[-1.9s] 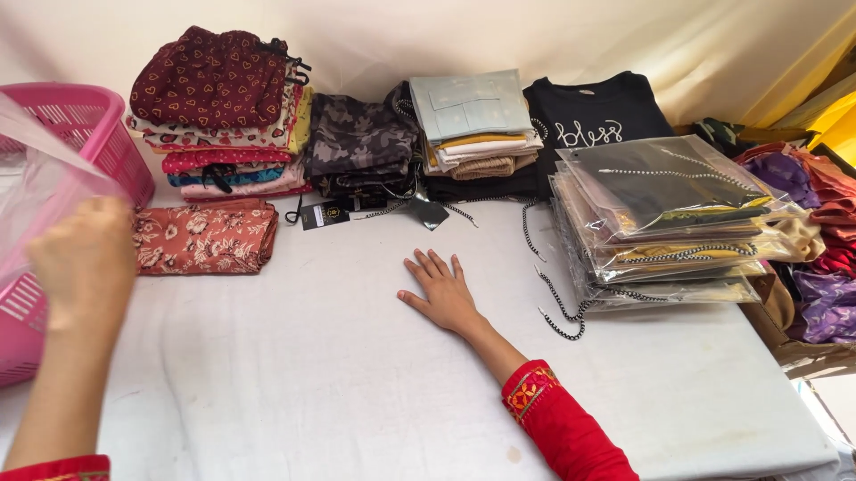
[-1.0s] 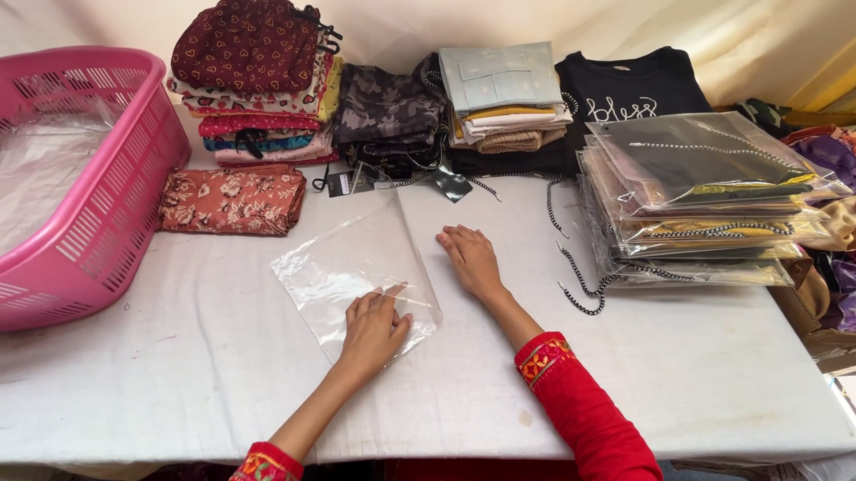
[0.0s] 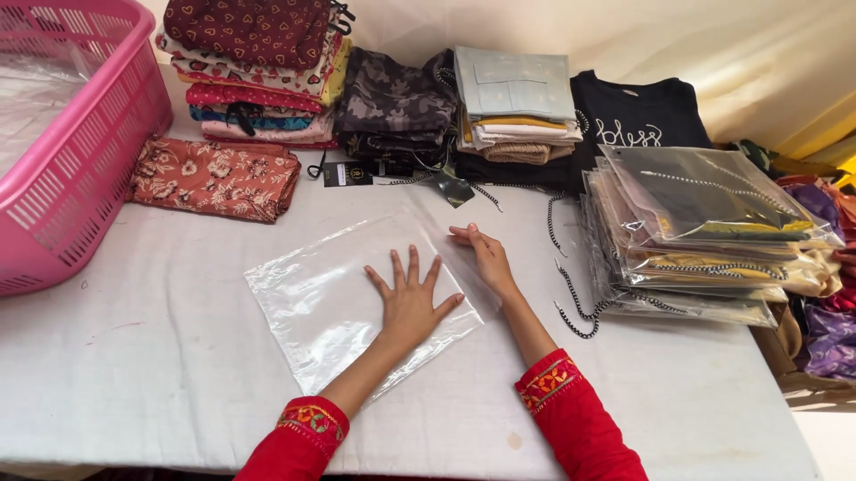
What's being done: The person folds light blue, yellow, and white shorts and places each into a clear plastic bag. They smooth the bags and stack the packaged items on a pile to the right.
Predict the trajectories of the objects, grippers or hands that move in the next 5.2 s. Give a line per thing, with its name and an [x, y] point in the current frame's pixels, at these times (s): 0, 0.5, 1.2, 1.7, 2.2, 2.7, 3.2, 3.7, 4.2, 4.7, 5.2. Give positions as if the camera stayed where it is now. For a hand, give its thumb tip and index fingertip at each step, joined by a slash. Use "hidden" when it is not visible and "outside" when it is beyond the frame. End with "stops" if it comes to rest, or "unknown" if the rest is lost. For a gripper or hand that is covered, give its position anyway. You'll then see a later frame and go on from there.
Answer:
light blue shorts: [515, 84] [515, 84] [515, 84] [515, 84] [515, 84] [515, 84] [514, 73] [519, 68] [515, 71] [529, 44] [465, 157]
left hand: [462, 294]/[433, 252] [432, 319]/[433, 272] [465, 279]/[460, 260] [467, 268]/[467, 255] [479, 293]/[477, 271] [477, 298]/[477, 276] [478, 296]/[478, 274] [477, 295]/[479, 272] [479, 295]/[479, 272] [480, 295]/[478, 273] [487, 311]/[510, 290]
right hand: [468, 227]/[450, 231] [482, 271]/[493, 223] [487, 276]/[483, 246] [488, 292]/[475, 283] [496, 149]/[497, 133] [476, 111]/[486, 79] [497, 91]/[504, 71] [514, 81]/[521, 98] [495, 116]/[496, 87] [537, 72]/[544, 63] [522, 169]/[517, 159]

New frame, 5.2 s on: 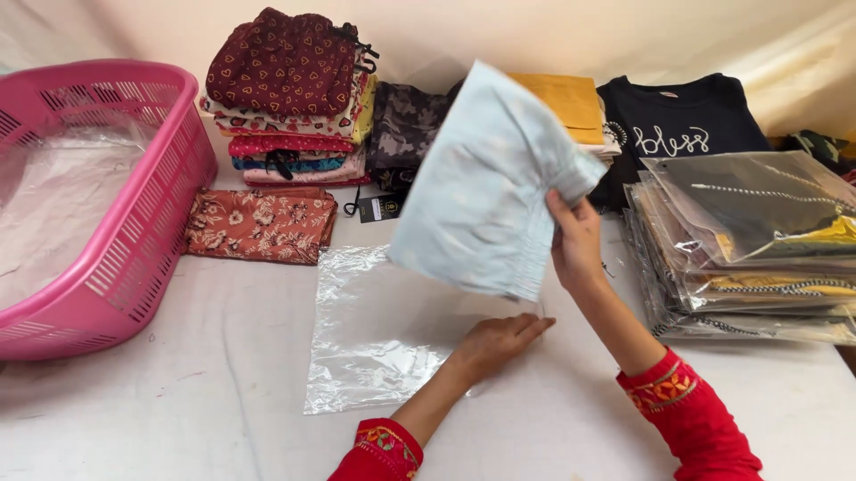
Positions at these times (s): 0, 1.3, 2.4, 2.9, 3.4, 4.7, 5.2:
clear plastic bag: [415, 326] [414, 329] [414, 329] [414, 329] [414, 329] [396, 302] [398, 298]
light blue shorts: [492, 184] [509, 311] [508, 322] [494, 327] [555, 271] [541, 326] [533, 314]
left hand: [522, 339]/[546, 318] [469, 335]/[464, 292] [483, 340]/[479, 294] [472, 313]/[469, 297] [506, 329]/[484, 291] [467, 294]/[477, 280] [491, 329]/[480, 281]
right hand: [551, 195]/[545, 184] [567, 281]/[561, 273] [532, 305]/[536, 286] [508, 328]/[510, 301] [550, 273]/[561, 249] [530, 331]/[524, 305] [510, 329]/[489, 291]

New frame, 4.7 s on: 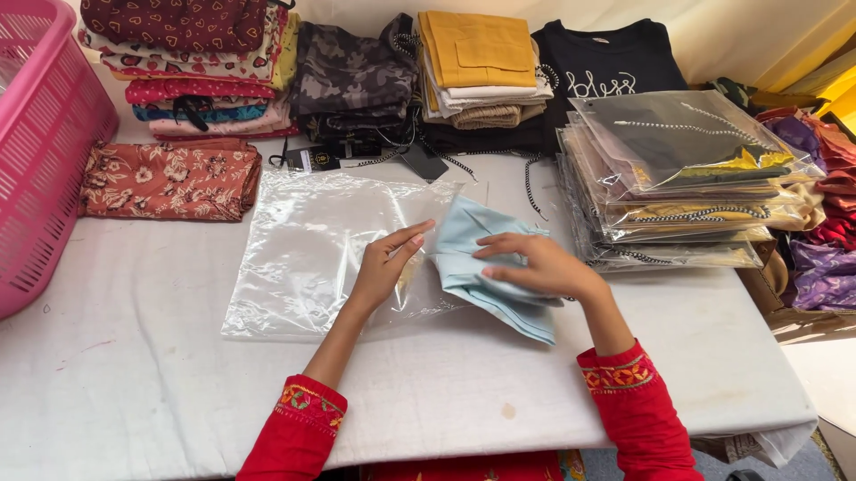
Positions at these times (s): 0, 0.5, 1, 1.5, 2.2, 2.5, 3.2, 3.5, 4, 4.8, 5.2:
clear plastic bag: [350, 254] [353, 251] [353, 256] [359, 257] [356, 269] [355, 272] [354, 275] [352, 273] [353, 274] [362, 271] [354, 278]
light blue shorts: [495, 265] [489, 257] [484, 260] [472, 261] [447, 274] [425, 275] [424, 276] [420, 275] [421, 274] [421, 276] [354, 282]
left hand: [422, 240]/[432, 227] [448, 274]/[435, 230] [453, 266]/[441, 229] [447, 280]/[453, 245] [421, 248]/[405, 218] [426, 255]/[407, 224] [425, 259]/[406, 228] [426, 258]/[406, 228] [425, 259]/[406, 228] [419, 247]/[405, 213] [439, 264]/[426, 229]
right hand: [485, 272]/[479, 248] [467, 275]/[445, 239] [442, 308]/[433, 276] [437, 328]/[426, 284] [420, 315]/[408, 280] [397, 322]/[394, 275] [393, 322]/[388, 276] [392, 323]/[386, 274] [392, 322]/[388, 275] [429, 314]/[414, 265] [368, 319]/[347, 275]

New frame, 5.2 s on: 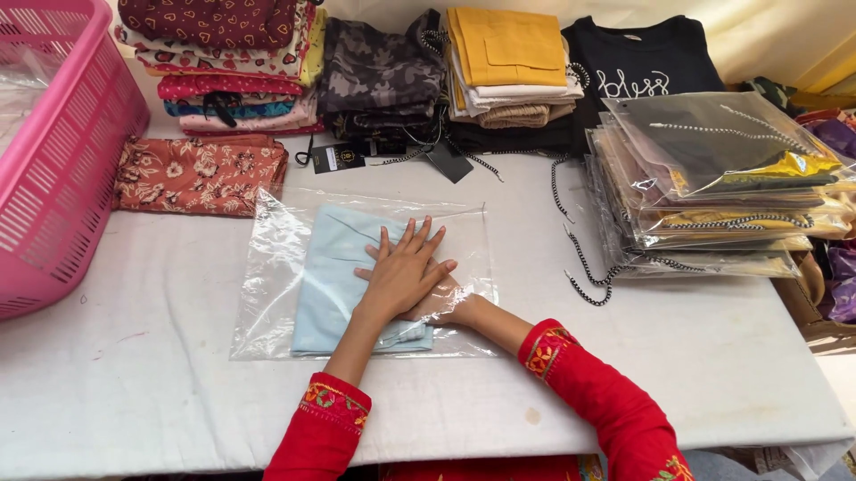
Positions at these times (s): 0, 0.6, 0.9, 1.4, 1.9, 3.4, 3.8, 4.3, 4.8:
clear plastic bag: [368, 277] [361, 279] [422, 279] [406, 262] [411, 261] [430, 268] [433, 272] [447, 264] [442, 226]
light blue shorts: [368, 281] [324, 280] [395, 263] [365, 241] [360, 231] [406, 229] [408, 228] [427, 235] [440, 215]
left hand: [453, 265]/[441, 230] [461, 259]/[451, 216] [475, 272]/[469, 228] [479, 289]/[472, 245] [461, 263]/[452, 227] [372, 318]/[355, 280] [380, 296]/[345, 278] [377, 305]/[326, 254] [352, 243]/[310, 186]
right hand: [381, 318]/[361, 273] [372, 300]/[352, 257] [441, 306]/[434, 272] [419, 299]/[400, 259] [421, 280]/[415, 244] [487, 269]/[488, 231] [490, 264]/[509, 227] [527, 232]/[523, 232] [525, 215]/[529, 207]

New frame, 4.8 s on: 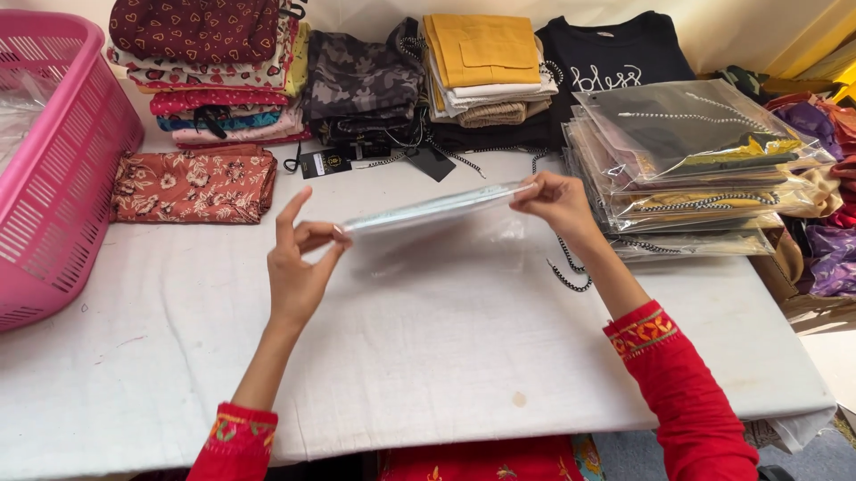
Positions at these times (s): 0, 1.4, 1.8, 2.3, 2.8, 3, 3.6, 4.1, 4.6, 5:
clear plastic bag: [435, 220] [428, 249] [430, 253] [429, 254] [425, 255] [426, 257] [426, 256] [428, 258] [444, 213] [718, 74]
light blue shorts: [432, 210] [426, 248] [428, 253] [429, 254] [425, 255] [426, 257] [426, 256] [425, 255] [445, 211] [716, 71]
left hand: [348, 241]/[305, 188] [397, 298]/[392, 252] [420, 281]/[395, 236] [419, 282]/[390, 235] [424, 240]/[407, 215] [428, 245]/[412, 214] [427, 246]/[412, 217] [356, 262]/[332, 240] [392, 222]/[351, 181] [640, 86]/[582, 44]
right hand: [515, 206]/[518, 198] [499, 283]/[486, 227] [427, 266]/[421, 220] [429, 271]/[425, 224] [427, 274]/[425, 227] [427, 275]/[425, 226] [427, 273]/[426, 225] [495, 242]/[512, 227] [555, 209]/[555, 177] outside

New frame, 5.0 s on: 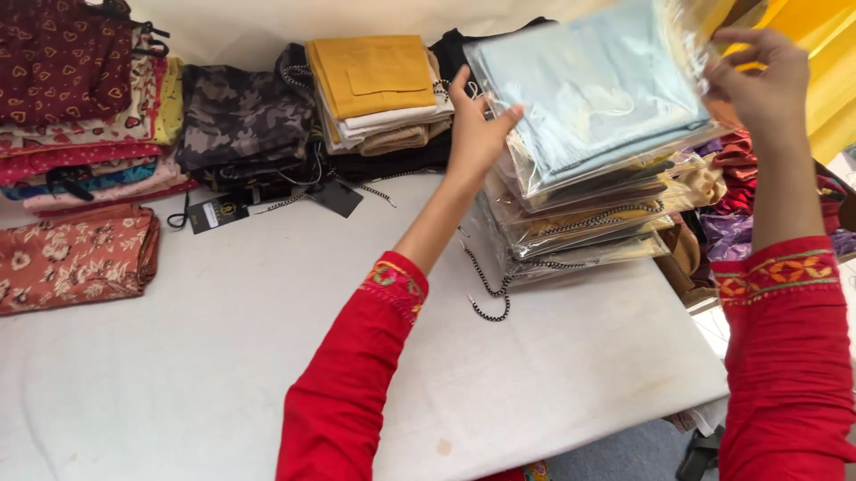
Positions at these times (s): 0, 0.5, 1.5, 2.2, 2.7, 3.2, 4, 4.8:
clear plastic bag: [595, 94] [581, 149] [558, 152] [575, 151] [590, 148] stops
light blue shorts: [593, 91] [581, 147] [558, 150] [575, 148] [590, 145] stops
mustard yellow shorts: [373, 75] [373, 75] [373, 75] [373, 75] [373, 75] [390, 81] [411, 138] [373, 293]
left hand: [518, 112]/[462, 71] [605, 170]/[580, 128] [593, 183]/[573, 135] [574, 172]/[576, 150] [398, 128]/[396, 110] [413, 120]/[410, 90] [390, 2]/[385, 10] [368, 251]/[371, 240]
right hand: [704, 72]/[711, 48] [619, 124]/[618, 92] [585, 148]/[585, 115] [570, 124]/[578, 112] [389, 304]/[387, 276] [392, 307]/[388, 279] [459, 233]/[437, 210] [405, 274]/[401, 266]

